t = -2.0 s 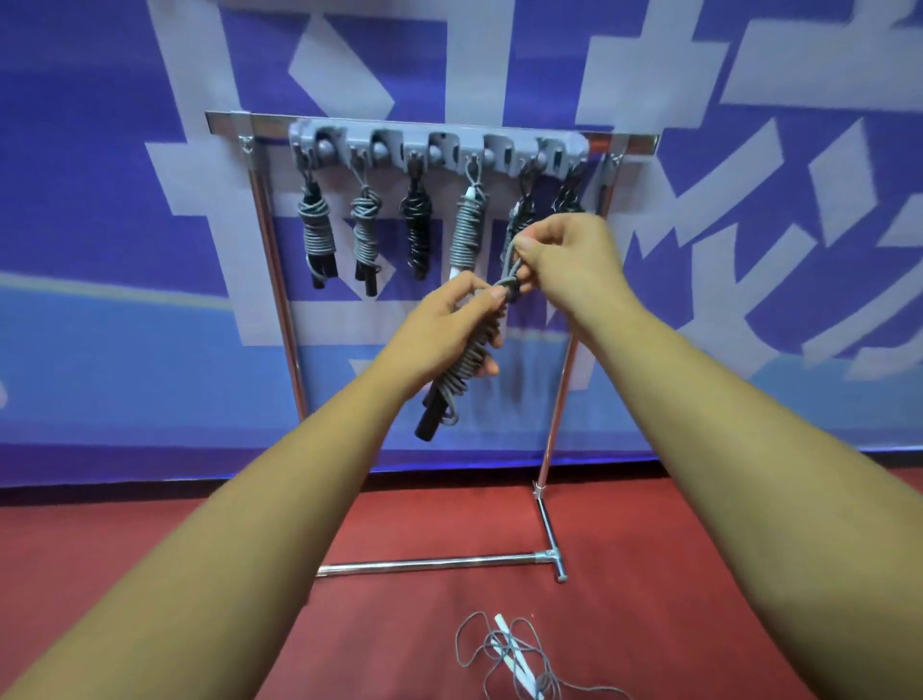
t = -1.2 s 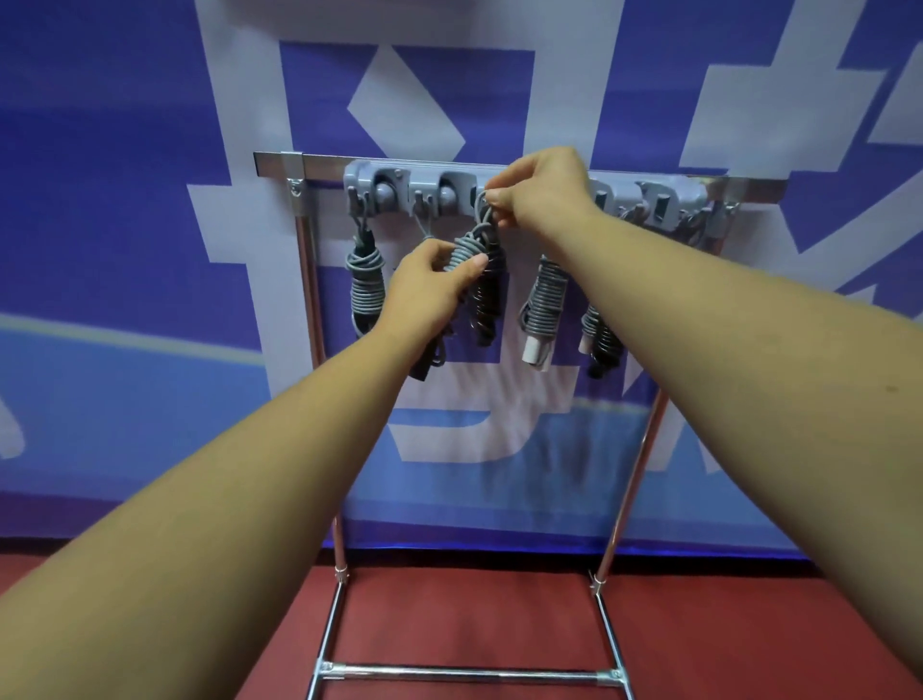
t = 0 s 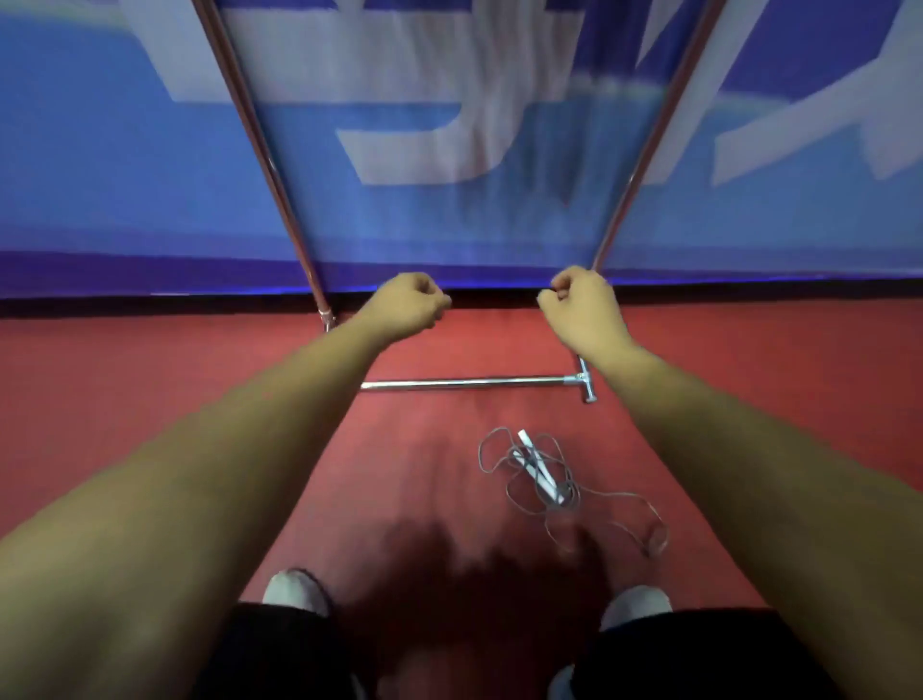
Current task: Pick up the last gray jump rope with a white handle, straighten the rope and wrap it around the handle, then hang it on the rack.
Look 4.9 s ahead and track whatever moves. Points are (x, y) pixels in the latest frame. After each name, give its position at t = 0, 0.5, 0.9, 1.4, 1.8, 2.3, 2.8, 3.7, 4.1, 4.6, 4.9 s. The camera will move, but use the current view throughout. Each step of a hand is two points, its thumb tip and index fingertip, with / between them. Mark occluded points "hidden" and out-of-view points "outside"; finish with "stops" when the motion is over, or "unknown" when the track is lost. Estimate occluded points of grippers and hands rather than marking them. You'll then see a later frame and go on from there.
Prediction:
gray jump rope with white handles: (541, 472) (541, 472) (538, 446) (516, 475) (516, 474) (516, 489) (517, 452) outside (455, 665) outside (515, 633)
left hand: (444, 302)/(442, 310) (493, 455)/(488, 462) (518, 465)/(515, 453) (442, 489)/(440, 481) (498, 485)/(497, 484) (498, 515)/(501, 503) (484, 431)/(475, 428) (440, 403)/(437, 433) (400, 387)/(398, 418) (472, 429)/(452, 447) (403, 435)/(389, 461)
right hand: (548, 297)/(551, 296) (567, 451)/(570, 465) (536, 462)/(546, 466) (526, 506)/(528, 512) (534, 503)/(540, 495) (527, 528)/(541, 525) (533, 435)/(549, 441) (624, 284)/(619, 316) (610, 396)/(618, 401) (509, 414)/(510, 436) (652, 345)/(637, 365)

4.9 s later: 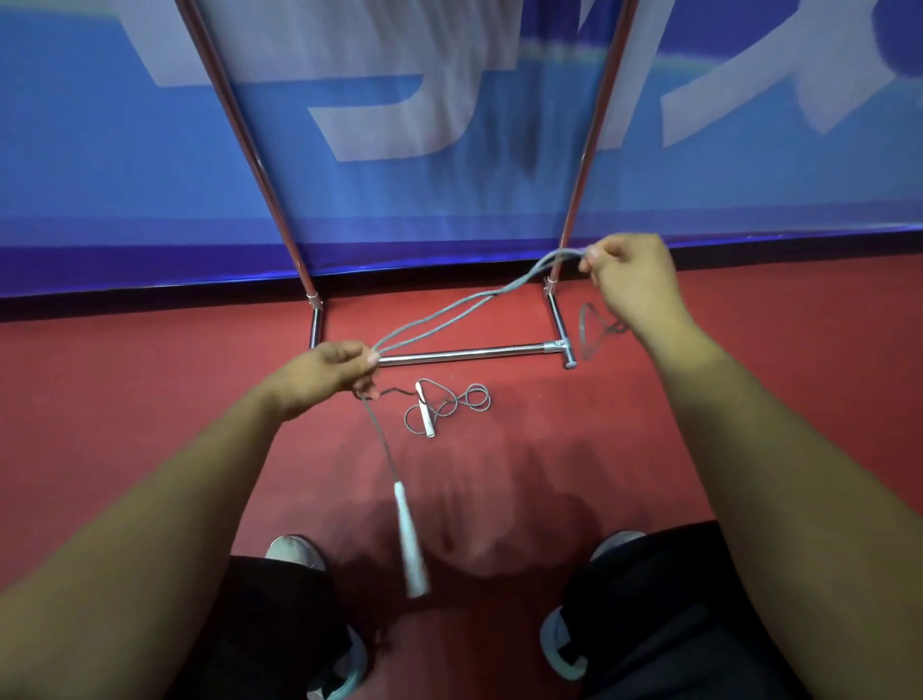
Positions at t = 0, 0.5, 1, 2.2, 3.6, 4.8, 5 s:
gray jump rope with white handles: (425, 368) (445, 396) (438, 399) (437, 343) (419, 404) (399, 377) (392, 373)
left hand: (377, 360)/(366, 382) (436, 318)/(430, 343) (440, 358)/(418, 366) (441, 300)/(443, 299) (419, 305)/(429, 304) (375, 269)/(370, 282) (345, 260)/(344, 271)
right hand: (593, 256)/(580, 272) (454, 336)/(466, 356) (444, 314)/(448, 343) (417, 349)/(425, 363) (457, 350)/(459, 365) (519, 363)/(529, 375) (533, 358)/(535, 370)

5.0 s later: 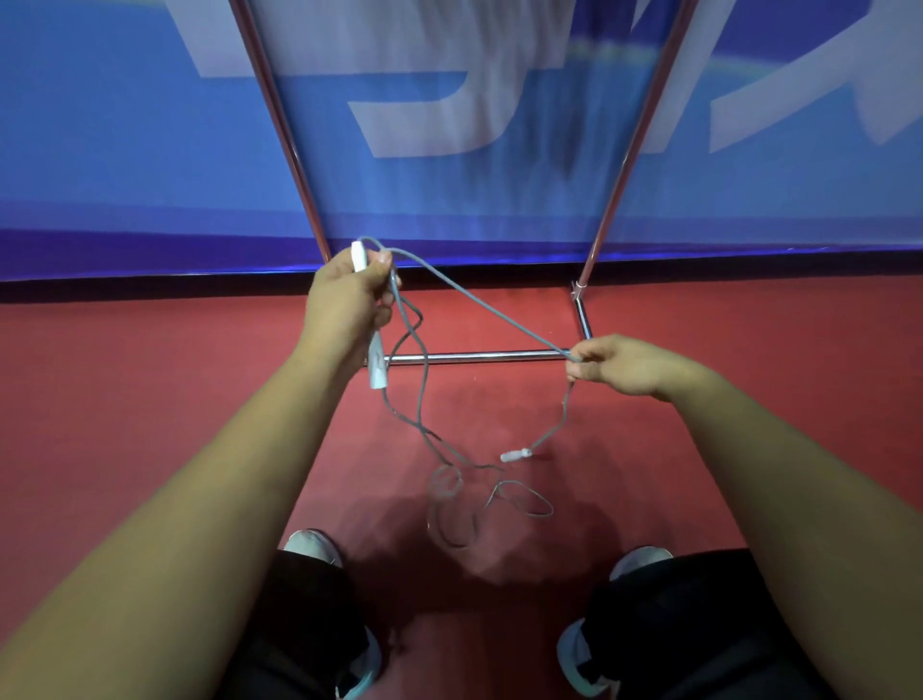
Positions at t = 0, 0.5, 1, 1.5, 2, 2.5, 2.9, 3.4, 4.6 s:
gray jump rope with white handles: (428, 378) (447, 404) (437, 351) (460, 393) (466, 383) (495, 362) (480, 288) (365, 263) (453, 327)
left hand: (388, 261)/(387, 273) (489, 324)/(485, 345) (373, 258)/(382, 272) (486, 345)/(499, 369) (509, 351)/(513, 374) (507, 373)/(514, 378) (494, 318)/(493, 316) (371, 229)/(370, 221) (451, 348)/(452, 347)
right hand: (571, 369)/(573, 382) (496, 326)/(494, 348) (567, 379)/(565, 387) (509, 310)/(511, 322) (517, 303)/(521, 339) (544, 288)/(544, 297) (562, 255)/(553, 281) (462, 339)/(456, 354) (514, 339)/(527, 343)

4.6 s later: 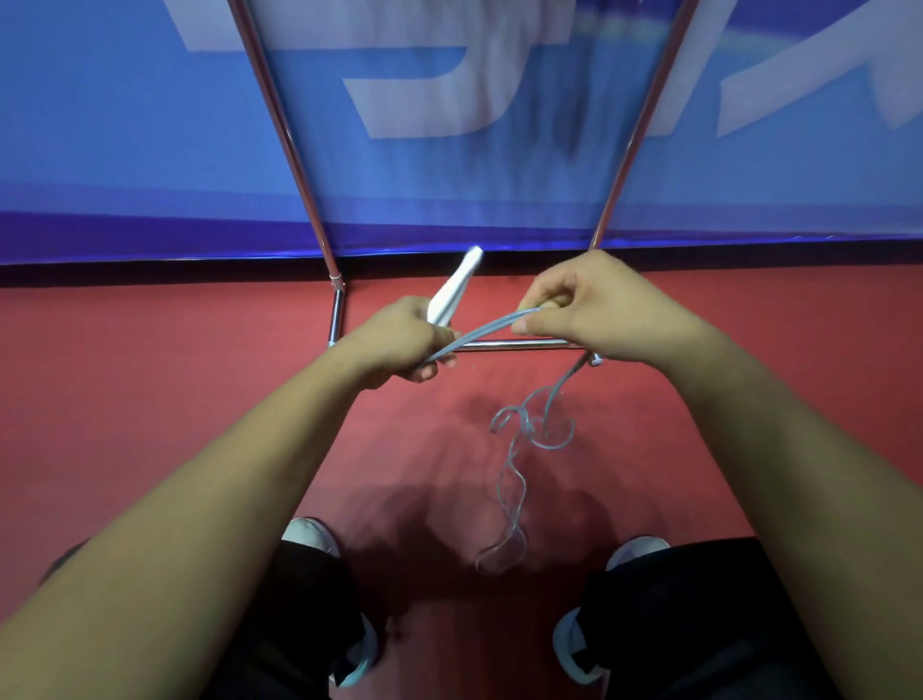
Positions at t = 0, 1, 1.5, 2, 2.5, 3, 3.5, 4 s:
gray jump rope with white handles: (450, 315) (410, 247) (405, 288) (486, 309) (403, 268) (467, 322) (485, 323) (391, 262)
left hand: (448, 337)/(448, 335) (425, 280)/(414, 257) (423, 317)/(376, 311) (474, 322)/(474, 345) (397, 261)/(415, 268) (468, 343)/(457, 349) (488, 349)/(473, 357) (385, 249)/(407, 261)
right hand: (512, 328)/(526, 333) (535, 306)/(531, 325) (515, 316)/(512, 331) (552, 264)/(562, 274) (529, 311)/(530, 330) (497, 315)/(499, 331) (528, 299)/(540, 307) (537, 330)/(543, 333)

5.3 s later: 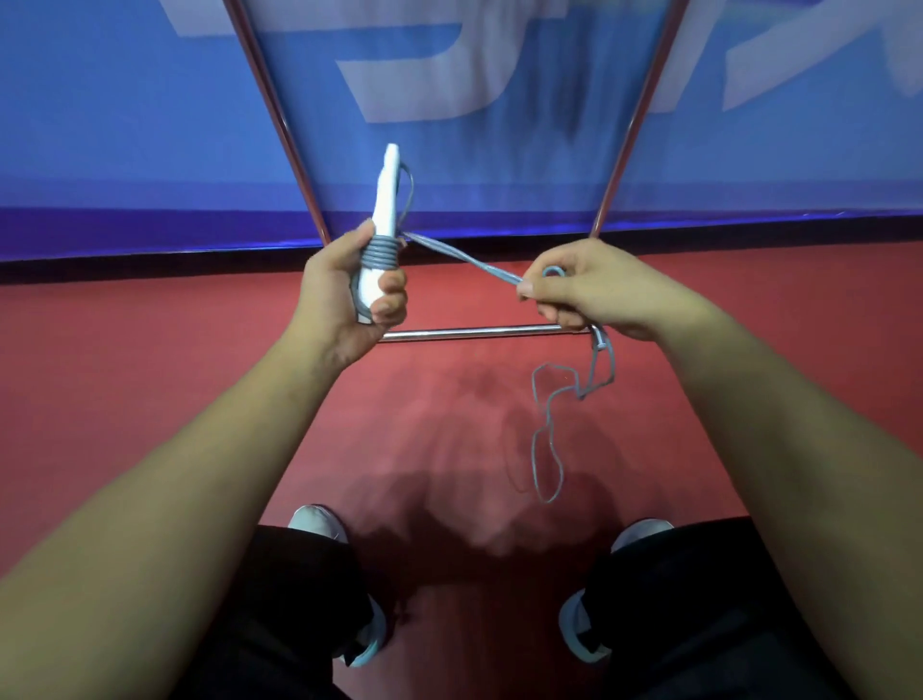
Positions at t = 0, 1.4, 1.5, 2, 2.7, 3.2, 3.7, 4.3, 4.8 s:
gray jump rope with white handles: (381, 248) (461, 347) (468, 361) (444, 280) (408, 263) (484, 357) (456, 291) (423, 290) (476, 346)
left hand: (379, 229)/(406, 250) (477, 381)/(447, 344) (492, 386)/(461, 349) (453, 260)/(469, 283) (412, 242)/(415, 250) (501, 378)/(493, 366) (461, 268)/(483, 287) (434, 253)/(444, 271) (494, 347)/(500, 352)
right hand: (519, 291)/(526, 302) (493, 255)/(491, 291) (494, 256)/(495, 294) (537, 264)/(537, 286) (500, 297)/(513, 307) (496, 292)/(501, 305) (522, 287)/(531, 311) (512, 317)/(506, 322) (508, 297)/(505, 301)

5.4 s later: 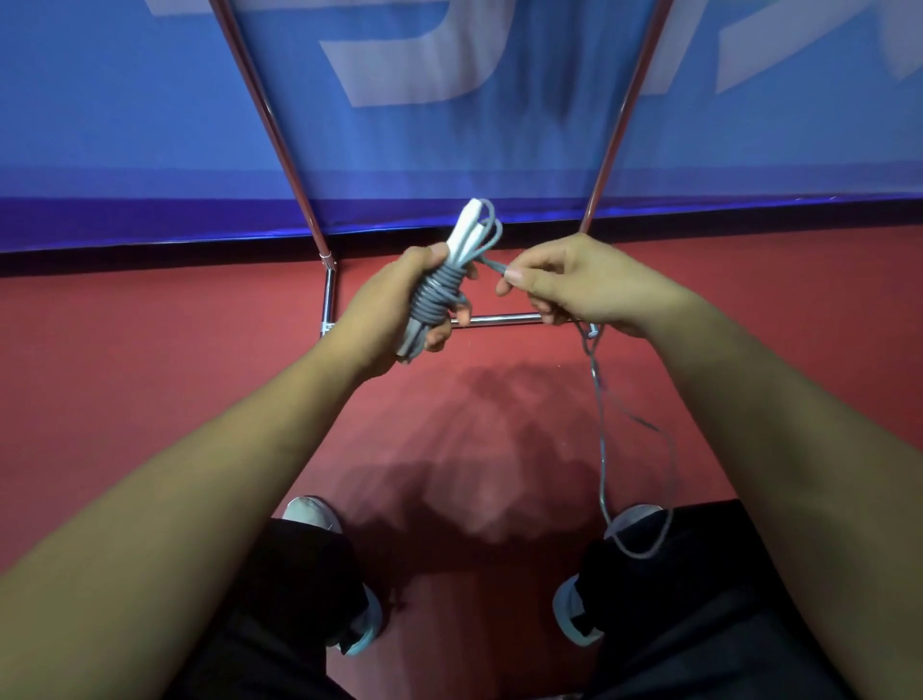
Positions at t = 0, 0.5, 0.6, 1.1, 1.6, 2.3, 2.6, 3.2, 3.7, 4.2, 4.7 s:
gray jump rope with white handles: (441, 284) (420, 280) (436, 279) (477, 345) (429, 284) (464, 327) (472, 329) (427, 302) (476, 335) (457, 315) (438, 308)
left hand: (445, 245)/(473, 270) (432, 246)/(441, 260) (460, 277)/(452, 275) (514, 367)/(506, 359) (432, 232)/(458, 239) (482, 341)/(481, 340) (512, 319)/(493, 346) (434, 245)/(462, 269) (498, 345)/(514, 341) (479, 270)/(485, 287) (463, 265)/(468, 271)
right hand: (503, 277)/(502, 295) (501, 310)/(498, 316) (489, 317)/(499, 328) (490, 299)/(501, 291) (514, 287)/(501, 295) (500, 308)/(499, 314) (501, 290)/(515, 289) (506, 309)/(512, 316) (508, 323)/(515, 338) (506, 286)/(501, 302) (495, 317)/(514, 330)

